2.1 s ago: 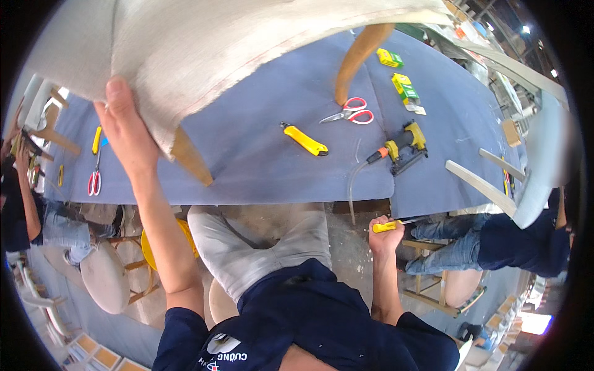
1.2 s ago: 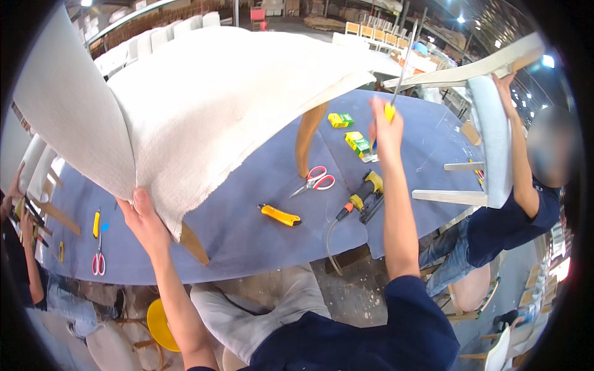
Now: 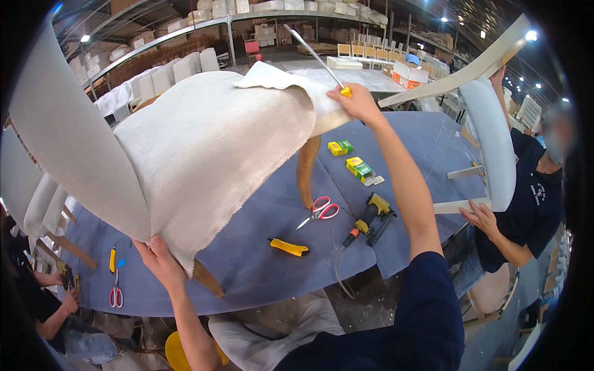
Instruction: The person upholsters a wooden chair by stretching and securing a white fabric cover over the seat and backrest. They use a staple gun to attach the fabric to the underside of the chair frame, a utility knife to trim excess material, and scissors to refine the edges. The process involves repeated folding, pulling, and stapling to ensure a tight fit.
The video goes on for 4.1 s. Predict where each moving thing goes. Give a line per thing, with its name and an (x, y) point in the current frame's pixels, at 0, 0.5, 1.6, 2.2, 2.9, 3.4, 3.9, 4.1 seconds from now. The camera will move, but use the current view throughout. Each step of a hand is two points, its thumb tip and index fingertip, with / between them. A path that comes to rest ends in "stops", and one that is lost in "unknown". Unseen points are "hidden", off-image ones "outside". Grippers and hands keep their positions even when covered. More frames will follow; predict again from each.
long yellow-handled upholstery tool: (340, 84) (375, 175) (328, 217) (292, 220) (228, 201) (230, 194) (233, 228) (233, 233)
off-white fabric seat cover: (218, 144) (220, 158) (220, 158) (220, 136) (225, 132) (220, 126) (218, 129) (217, 133)
white fiber stuffing wad: (323, 96) (335, 170) (293, 225) (256, 232) (215, 206) hidden hidden hidden
left hand: (151, 235)/(136, 221) (178, 262)/(126, 267) (207, 300)/(207, 285) (182, 232)/(176, 218) (188, 219)/(181, 212) (195, 229)/(186, 223) (198, 232)/(191, 223) (199, 236)/(191, 227)
right hand: (328, 95)/(336, 97) (344, 174)/(343, 168) (302, 225)/(295, 214) (264, 232)/(259, 221) (206, 211)/(213, 206) (211, 208)/(215, 204) (211, 228)/(208, 230) (212, 236)/(205, 234)

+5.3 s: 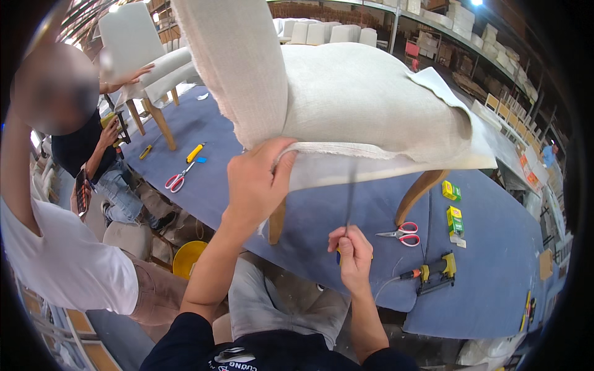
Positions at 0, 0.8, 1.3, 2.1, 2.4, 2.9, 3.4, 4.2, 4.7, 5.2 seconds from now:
long yellow-handled upholstery tool: (348, 223) (330, 223) (350, 196) (347, 199) (351, 197) hidden hidden hidden (345, 226) (320, 250)
off-white fabric seat cover: (367, 107) (360, 114) (358, 119) (358, 118) (359, 121) (357, 122) (357, 117) (368, 120) (360, 126) (360, 126)
white fiber stuffing wad: hidden hidden hidden hidden hidden hidden hidden hidden (276, 227) (311, 259)
left hand: (291, 154)/(292, 144) (292, 187)/(301, 170) (304, 189)/(307, 174) (301, 190)/(292, 135) (308, 186)/(295, 132) (307, 192)/(285, 140) (303, 192)/(290, 133) (314, 190)/(292, 131) (287, 228)/(287, 204) (319, 265)/(311, 240)
right hand: (344, 237)/(333, 232) (332, 224)/(322, 233) (339, 193)/(341, 204) (346, 200)/(340, 208) (350, 200)/(346, 209) (362, 190)/(362, 201) (352, 196)/(348, 206) (351, 201)/(346, 205) (330, 240)/(339, 243) (309, 264)/(311, 254)

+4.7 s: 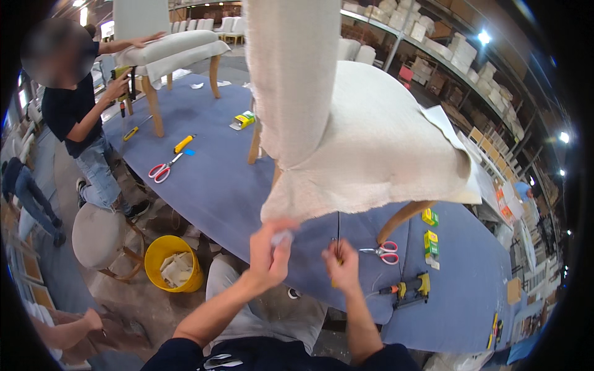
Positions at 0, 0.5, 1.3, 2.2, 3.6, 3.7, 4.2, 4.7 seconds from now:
long yellow-handled upholstery tool: (338, 241) (315, 263) (385, 256) (327, 214) hidden hidden hidden hidden
white fiber stuffing wad: (281, 239) (306, 271) (356, 241) hidden hidden hidden hidden hidden
left hand: (293, 241)/(295, 218) (315, 277)/(306, 253) (317, 206)/(321, 188) (313, 174)/(305, 171) (299, 210)/(314, 175) (300, 209)/(310, 165) (301, 207)/(313, 155) (302, 208)/(316, 156)
right hand: (322, 253)/(330, 257) (303, 275)/(306, 266) (359, 245)/(368, 231) (321, 234)/(325, 212) (342, 210)/(343, 217) (344, 208)/(345, 216) (338, 214)/(337, 224) (338, 212)/(337, 224)

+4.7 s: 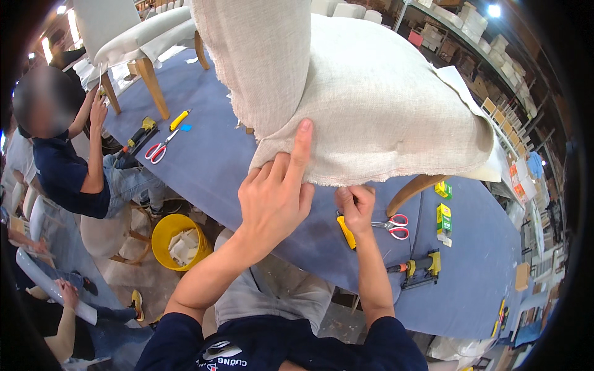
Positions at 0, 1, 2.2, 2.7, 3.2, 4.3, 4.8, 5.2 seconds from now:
long yellow-handled upholstery tool: hidden (332, 257) (328, 188) (311, 210) (314, 208) (333, 188) hidden hidden
off-white fabric seat cover: (381, 111) (376, 115) (385, 100) (384, 102) (372, 109) (374, 109) stops
left hand: (292, 184)/(302, 122) (310, 263)/(328, 239) (306, 135)/(304, 128) (298, 142)/(306, 132) (294, 195)/(319, 178) (307, 179)/(333, 151) (307, 186)/(341, 154) (314, 171)/(329, 139)
right hand: (338, 185)/(338, 199) (319, 268)/(306, 256) (313, 205)/(310, 193) (310, 220)/(302, 211) (313, 210)/(304, 204) (330, 191)/(327, 189) (336, 194)/(334, 195) (323, 198)/(317, 203)

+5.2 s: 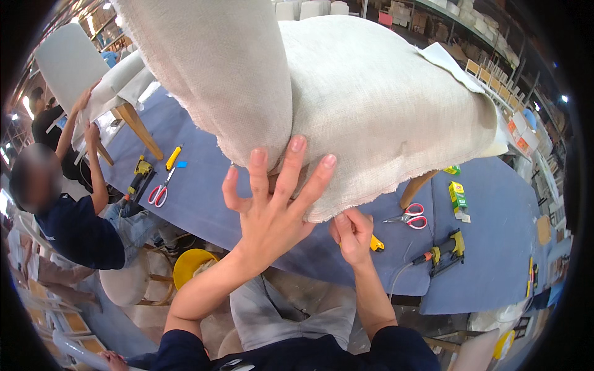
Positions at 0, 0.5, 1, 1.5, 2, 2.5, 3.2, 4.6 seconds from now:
long yellow-handled upholstery tool: hidden hidden hidden hidden hidden hidden (331, 265) (387, 260)
off-white fabric seat cover: (371, 111) (368, 112) (366, 112) (366, 111) (366, 110) (364, 109) (374, 106) (360, 104)
left hand: (321, 192)/(329, 159) (315, 201)/(326, 159) (309, 200)/(316, 155) (309, 196)/(326, 155) (313, 195)/(310, 147) (320, 192)/(298, 139) (281, 222)/(298, 201) (266, 295)/(268, 294)
right hand: (335, 213)/(330, 219) (343, 205)/(341, 209) (348, 201)/(346, 206) (350, 197)/(348, 197) (345, 199)/(340, 203) (345, 196)/(342, 201) (340, 232)/(334, 246) (361, 234)/(365, 219)

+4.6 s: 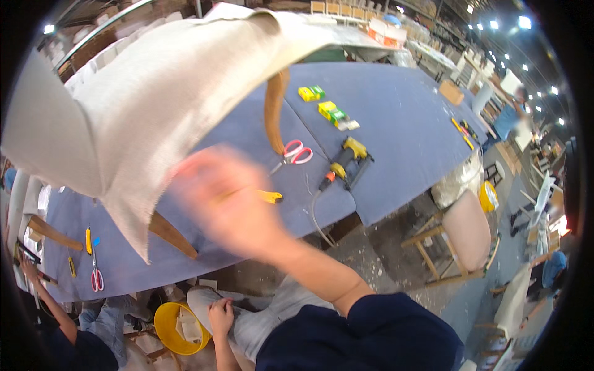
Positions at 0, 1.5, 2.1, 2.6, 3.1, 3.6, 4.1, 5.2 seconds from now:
long yellow-handled upholstery tool: (227, 195) (229, 286) (288, 216) (263, 184) (192, 162) (169, 181) (200, 221) hidden
off-white fabric seat cover: (172, 97) (172, 97) (172, 97) (184, 87) (169, 76) (173, 85) (171, 84) (182, 95)
white fiber stuffing wad: hidden (230, 295) (279, 229) (219, 190) (143, 171) hidden hidden hidden
left hand: (228, 302)/(230, 300) (231, 296)/(227, 294) (115, 297)/(114, 283) (157, 199)/(143, 164) (108, 169)/(106, 157) (117, 178)/(116, 169) (114, 176)/(113, 169) (156, 196)/(157, 179)
right hand: (183, 187)/(180, 174) (239, 296)/(234, 287) (278, 227)/(275, 223) (237, 192)/(232, 182) (159, 173)/(157, 160) (161, 194)/(159, 177) (210, 228)/(200, 215) (193, 167)/(195, 170)

